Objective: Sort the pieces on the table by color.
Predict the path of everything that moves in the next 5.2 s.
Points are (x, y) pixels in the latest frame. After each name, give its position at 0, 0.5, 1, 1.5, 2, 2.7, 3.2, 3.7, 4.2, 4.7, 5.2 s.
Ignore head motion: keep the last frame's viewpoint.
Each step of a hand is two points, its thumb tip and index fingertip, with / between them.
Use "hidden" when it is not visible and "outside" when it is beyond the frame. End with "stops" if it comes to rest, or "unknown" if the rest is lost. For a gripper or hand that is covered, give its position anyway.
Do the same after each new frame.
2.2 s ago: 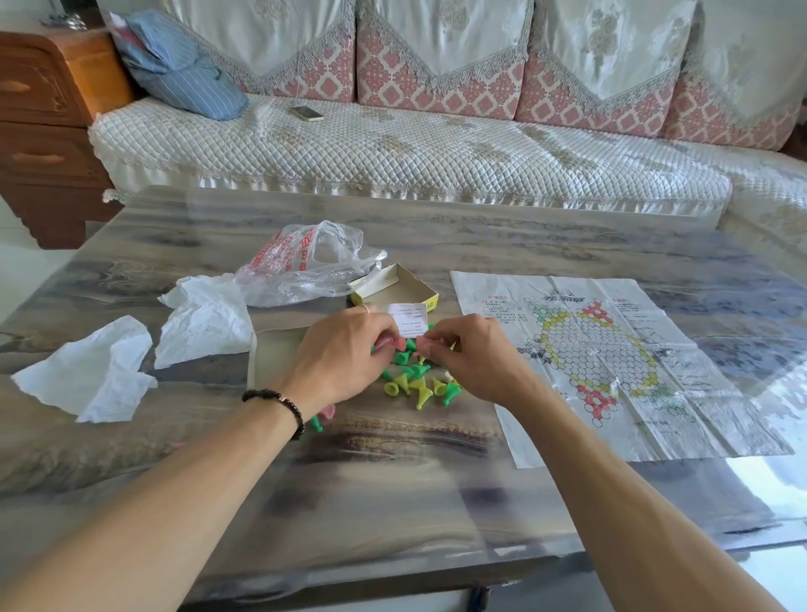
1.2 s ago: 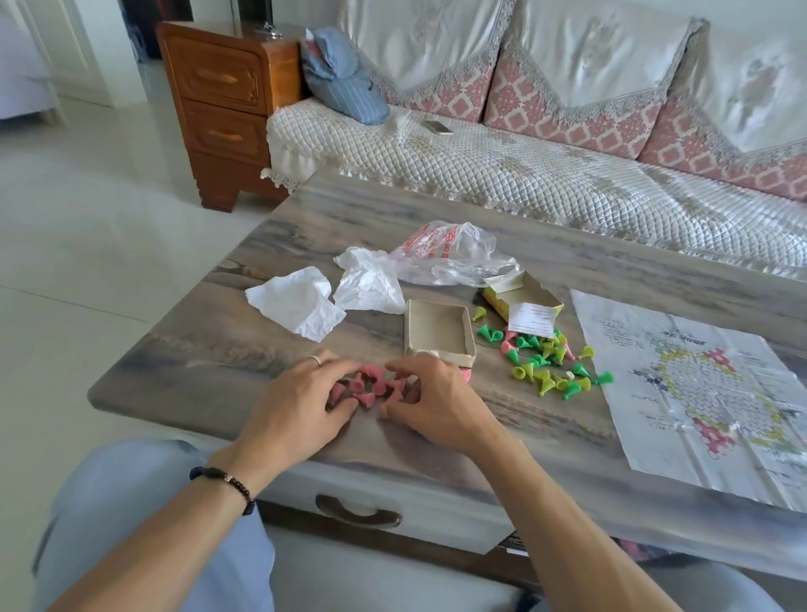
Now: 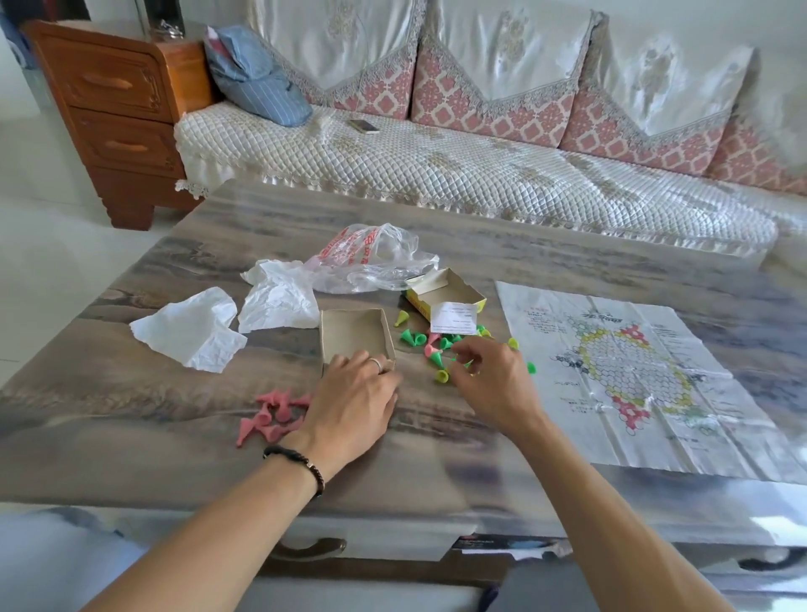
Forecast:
small white paper slip: (454, 318) (454, 318) (458, 317) (464, 319) (462, 315) (462, 315) (462, 315) (462, 315) (462, 315) (475, 302) (481, 305)
bunch of pink game pieces: (271, 418) (271, 418) (271, 418) (271, 418) (271, 418) (271, 418) (262, 424) (251, 422) (282, 398) stops
left hand: (393, 395)/(395, 393) (442, 335)/(453, 333) (431, 325)/(436, 325) (430, 334)/(435, 325) (416, 324)/(424, 319) (336, 362)/(341, 351) (263, 404)/(263, 390) (272, 440)/(274, 375) (362, 360)/(361, 340) (458, 327)/(449, 319) (470, 317)/(455, 319)
right hand: (458, 363)/(450, 354) (508, 337)/(493, 334) (496, 344)/(484, 342) (495, 336)/(485, 334) (429, 344)/(425, 352) (366, 366)/(364, 369) (308, 413)/(299, 400) (313, 408)/(305, 376) (444, 338)/(439, 328) (487, 297)/(488, 306) (486, 300)/(484, 296)

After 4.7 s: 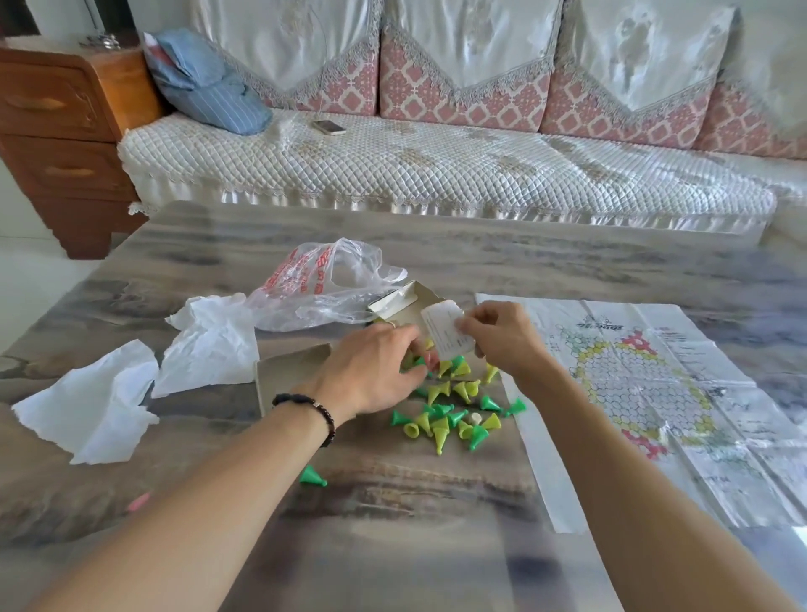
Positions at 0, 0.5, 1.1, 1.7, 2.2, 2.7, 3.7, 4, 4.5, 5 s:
bunch of pink game pieces: (137, 502) (137, 502) (137, 502) (137, 502) (131, 593) (137, 578) (147, 550) stops
left hand: (427, 366)/(416, 357) (443, 347)/(427, 350) (406, 338)/(410, 341) (234, 459)/(230, 467) (199, 512)/(207, 512) (248, 494)/(260, 470) (360, 484)/(377, 445) (407, 523)/(424, 475) (387, 445)/(397, 418) (358, 390)/(373, 394)
right hand: (462, 322)/(462, 333) (462, 324)/(460, 319) (428, 339)/(424, 342) (277, 459)/(269, 470) (229, 509)/(215, 506) (327, 467)/(311, 451) (391, 444)/(391, 430) (427, 515)/(416, 484) (489, 452)/(484, 438) (465, 446)/(470, 433)

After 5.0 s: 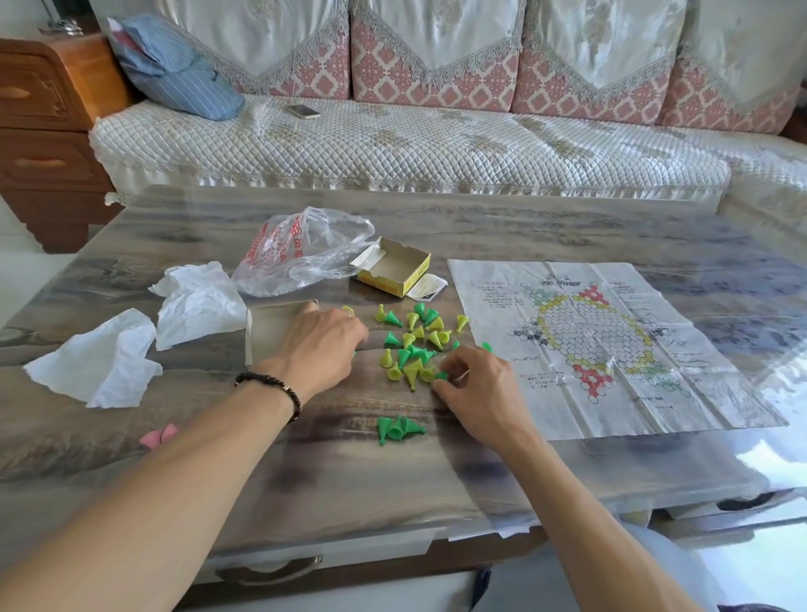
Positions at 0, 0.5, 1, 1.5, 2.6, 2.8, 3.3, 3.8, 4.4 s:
left hand: (343, 340)/(356, 344) (363, 423)/(381, 399) (384, 442)/(393, 398) (409, 348)/(404, 322) (395, 338)/(402, 327) (380, 383)/(384, 368) (350, 454)/(365, 388) (384, 445)/(382, 386) (392, 314)/(406, 288)
right hand: (439, 381)/(442, 370) (439, 417)/(422, 398) (436, 412)/(418, 396) (428, 343)/(425, 344) (433, 353)/(424, 343) (442, 389)/(431, 381) (428, 438)/(421, 399) (417, 423)/(415, 395) (461, 350)/(446, 328)

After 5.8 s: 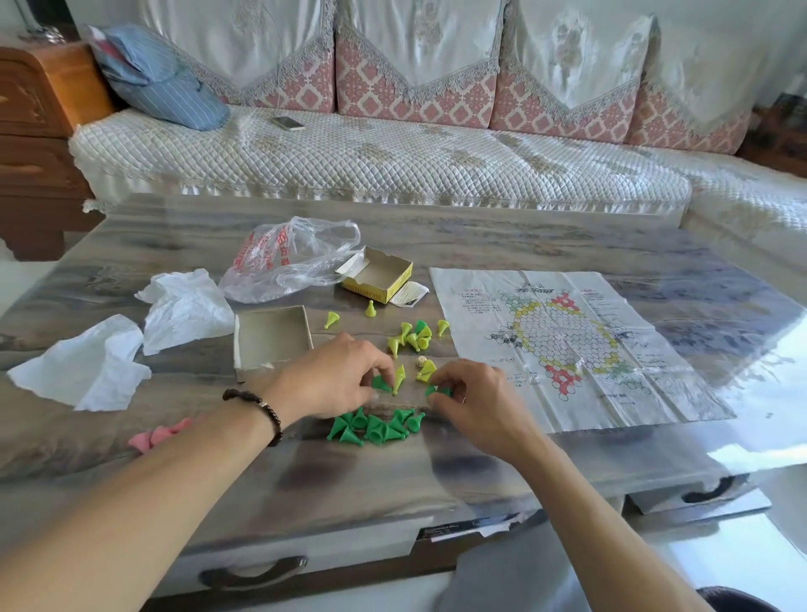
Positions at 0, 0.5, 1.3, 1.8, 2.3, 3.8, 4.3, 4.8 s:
bunch of yellow game pieces: (411, 347) (411, 347) (411, 347) (411, 347) (411, 347) (411, 347) (386, 343) (380, 335)
left hand: (381, 391)/(397, 380) (362, 385)/(394, 404) (387, 369)/(395, 361) (413, 349)/(404, 323) (390, 372)/(390, 349) (370, 357)/(360, 296) (368, 347)/(356, 312) (370, 362)/(360, 321)
right hand: (431, 394)/(427, 383) (431, 425)/(423, 400) (436, 371)/(432, 368) (422, 322)/(419, 327) (441, 363)/(435, 367) (443, 328)/(441, 303) (406, 335)/(395, 315) (385, 356)/(390, 316)

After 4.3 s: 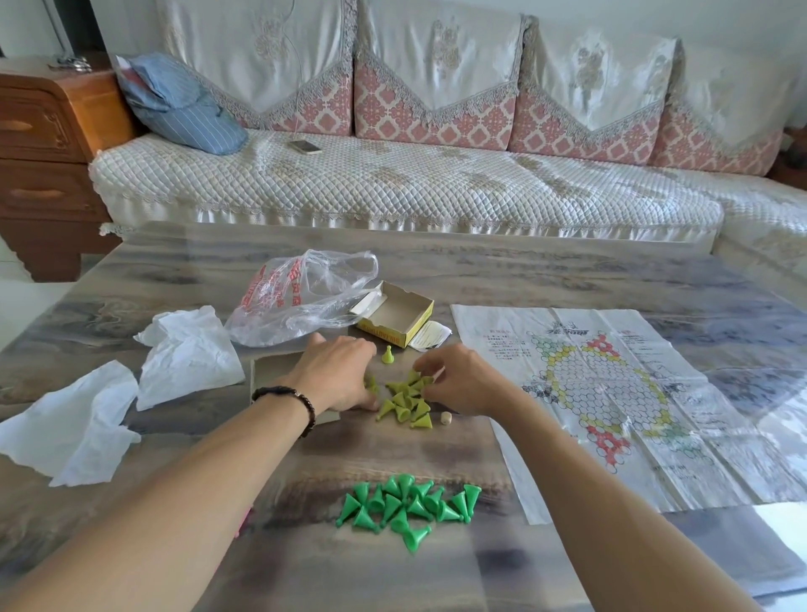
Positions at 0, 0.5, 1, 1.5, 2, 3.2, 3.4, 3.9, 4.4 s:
bunch of pink game pieces: (141, 523) (141, 523) (141, 523) (141, 523) (187, 532) (149, 524) (147, 524) (205, 462) (346, 397)
bunch of yellow game pieces: (406, 400) (400, 391) (396, 375) stops
left hand: (385, 402)/(372, 359) (387, 420)/(377, 371) (387, 406)/(390, 341) (371, 392)/(369, 334) (208, 551)/(212, 444) (157, 510)/(114, 537) (153, 506)/(109, 543) (154, 471)/(115, 515) (266, 404)/(231, 450)
right hand: (427, 388)/(414, 363) (404, 413)/(410, 363) (411, 399)/(409, 356) (390, 391)/(393, 347) (259, 501)/(259, 441) (195, 483)/(223, 490) (200, 476)/(226, 485) (206, 445)/(235, 453) (329, 374)/(334, 401)

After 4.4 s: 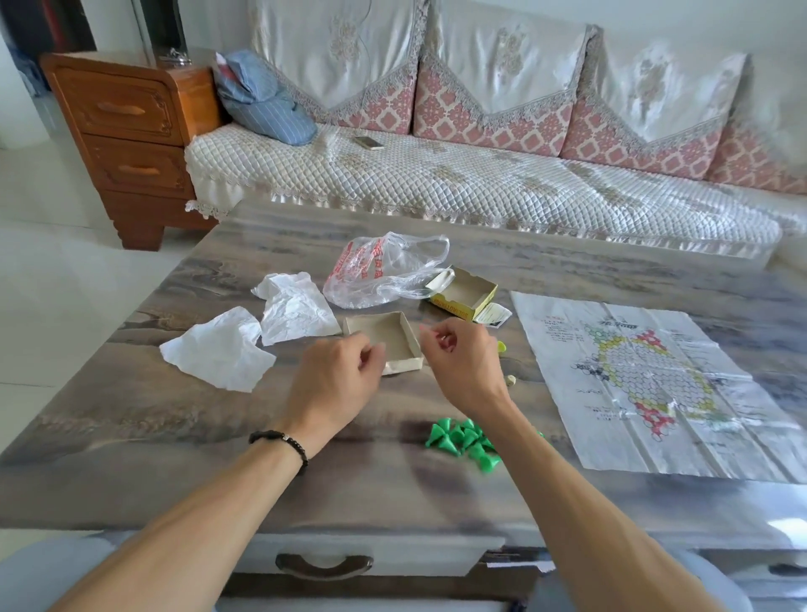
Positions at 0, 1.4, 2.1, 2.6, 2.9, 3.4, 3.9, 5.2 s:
bunch of pink game pieces: (444, 342) (656, 425) (654, 425) (664, 428) stops
bunch of green game pieces: (463, 442) (463, 442) (463, 442) (463, 442) (463, 442) (463, 442) (484, 441) (462, 418)
left hand: (379, 342)/(352, 373) (656, 381)/(630, 372) (644, 448)/(632, 400) (655, 452)/(662, 403) (659, 453)/(648, 424) (616, 426)/(606, 378) (506, 483)/(482, 397) (469, 411)/(450, 417)
right hand: (426, 326)/(426, 349) (688, 395)/(678, 412) (697, 428)/(677, 402) (681, 435)/(672, 399) (680, 429)/(660, 403) (651, 411)/(640, 381) (514, 429)/(503, 395) (501, 403)/(526, 422)

